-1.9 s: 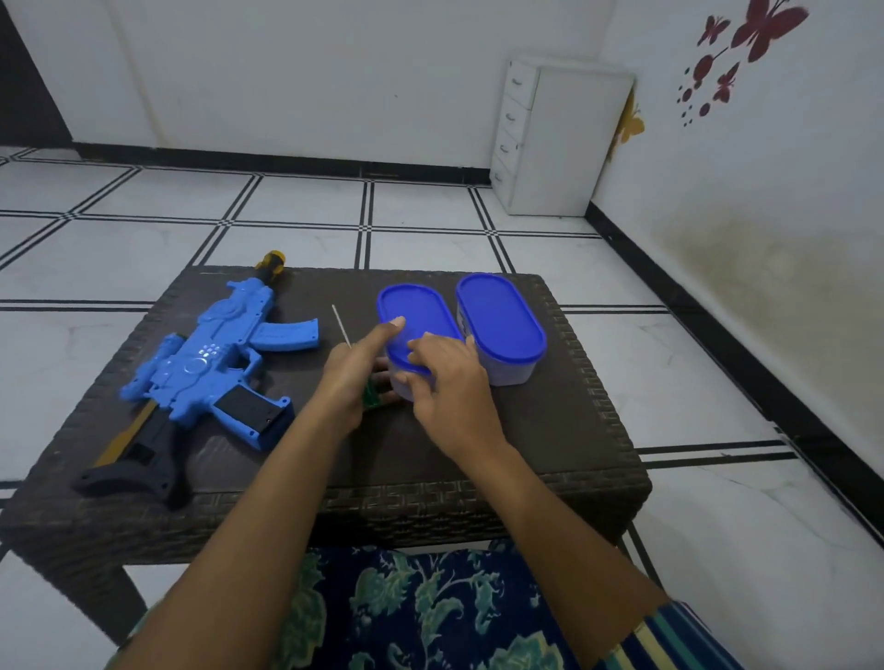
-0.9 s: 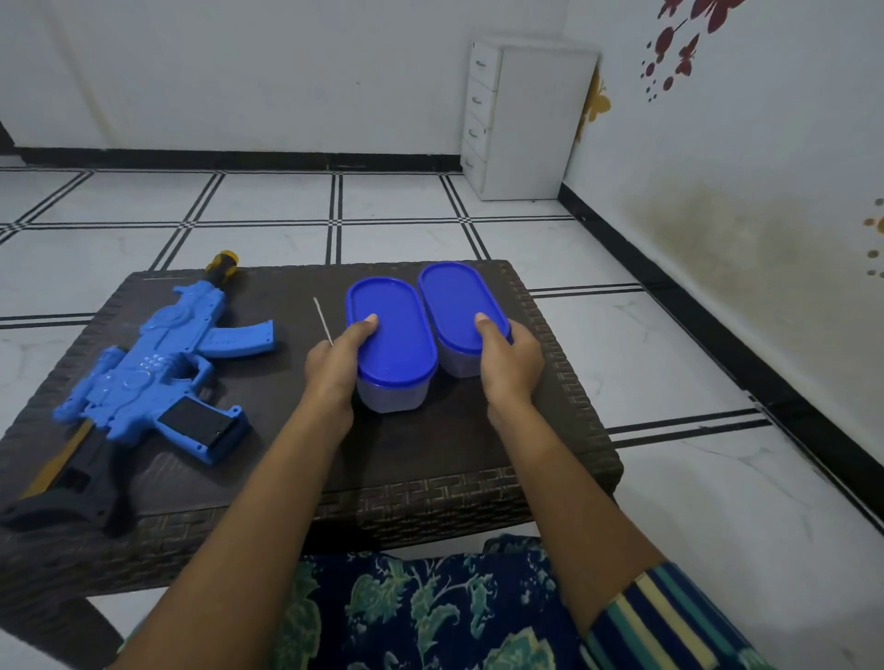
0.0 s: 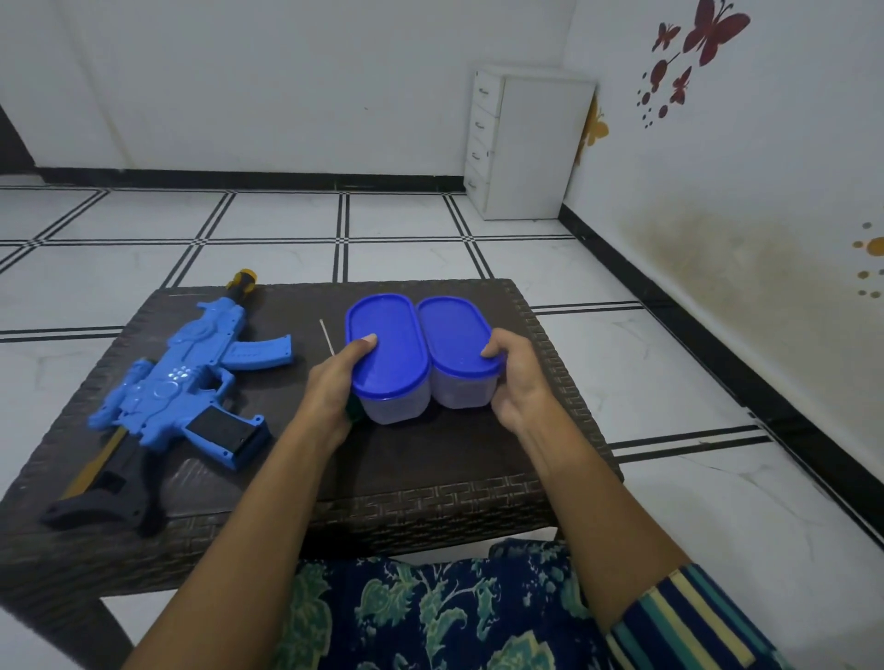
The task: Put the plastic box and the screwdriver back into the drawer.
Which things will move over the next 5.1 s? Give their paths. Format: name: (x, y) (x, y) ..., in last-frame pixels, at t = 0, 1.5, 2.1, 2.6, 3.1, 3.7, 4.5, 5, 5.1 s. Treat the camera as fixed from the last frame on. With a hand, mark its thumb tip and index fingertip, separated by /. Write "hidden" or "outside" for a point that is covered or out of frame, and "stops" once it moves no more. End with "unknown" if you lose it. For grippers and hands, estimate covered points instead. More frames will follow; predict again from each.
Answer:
plastic box with blue lid: (388, 351) (331, 213) outside outside hidden outside outside outside outside
plastic box with blue lid: (459, 344) (392, 158) outside hidden hidden hidden outside outside outside
green-handled screwdriver: (336, 362) (273, 211) outside hidden hidden hidden outside outside outside
left hand: (380, 340)/(380, 350) (323, 196)/(308, 218) outside unknown
right hand: (476, 354)/(477, 346) (412, 217)/(421, 199) outside outside outside outside outside outside outside

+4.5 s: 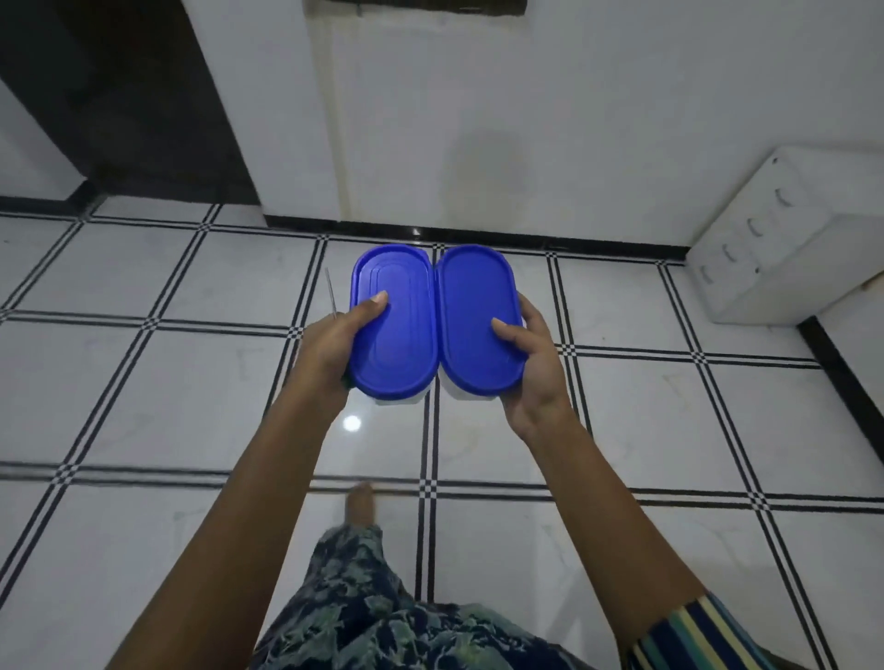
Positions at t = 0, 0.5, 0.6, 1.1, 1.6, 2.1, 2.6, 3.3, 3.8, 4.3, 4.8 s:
plastic box with blue lid: (395, 322) (453, 137) (474, 125) (592, 62) (685, 57) (755, 83) (765, 134) (754, 160) (765, 154) (763, 161) (762, 150)
plastic box with blue lid: (479, 321) (508, 157) (524, 145) (631, 82) (717, 72) (783, 95) (791, 142) (775, 172) (760, 195) (754, 202) (763, 174)
green-handled screwdriver: (336, 311) (421, 117) (445, 105) (572, 43) (674, 38) (748, 64) (761, 117) (751, 144) (761, 138) (758, 145) (760, 134)
white cabinet drawer: (787, 200) (787, 200) (787, 200) (787, 200) (787, 200) (787, 200) (787, 200) (787, 200) (787, 200) (780, 197) (776, 178)
left hand: (389, 297)/(382, 313) (458, 110)/(450, 136) (478, 101)/(471, 124) (602, 38)/(588, 62) (700, 35)/(685, 57) (771, 65)/(752, 84) (782, 117)/(763, 135) (771, 144)/(752, 161) (779, 139)/(765, 154) (776, 146)/(760, 159) (775, 138)/(767, 149)
right hand: (488, 326)/(499, 297) (510, 154)/(526, 149) (526, 141)/(542, 138) (634, 72)/(647, 76) (721, 62)/(736, 69) (790, 84)/(799, 97) (800, 133)/(804, 148) (781, 165)/(788, 178) (759, 186)/(780, 193) (754, 193)/(770, 200) (768, 168)/(763, 174)

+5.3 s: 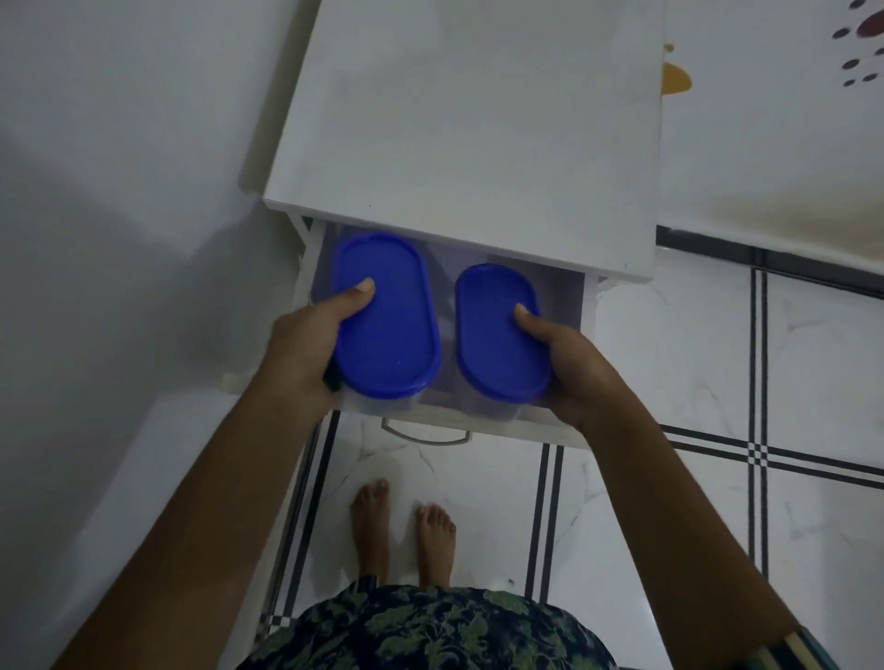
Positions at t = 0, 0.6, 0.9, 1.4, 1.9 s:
plastic box with blue lid: (385, 319) (427, 315) stops
plastic box with blue lid: (500, 336) (514, 332) (517, 332) (518, 323) (518, 323)
green-handled screwdriver: (331, 370) (370, 307) (351, 302) (368, 303) hidden
white cabinet drawer: (439, 366) (439, 366) (439, 366) (437, 368) (447, 304)
left hand: (379, 289)/(371, 298) (437, 293)/(407, 319) (376, 274)/(360, 322) (372, 301)/(352, 307) (445, 291)/(416, 217)
right hand: (510, 317)/(501, 323) (544, 313)/(535, 317) (542, 334)/(550, 314) (494, 364)/(537, 334) (476, 289)/(538, 232)

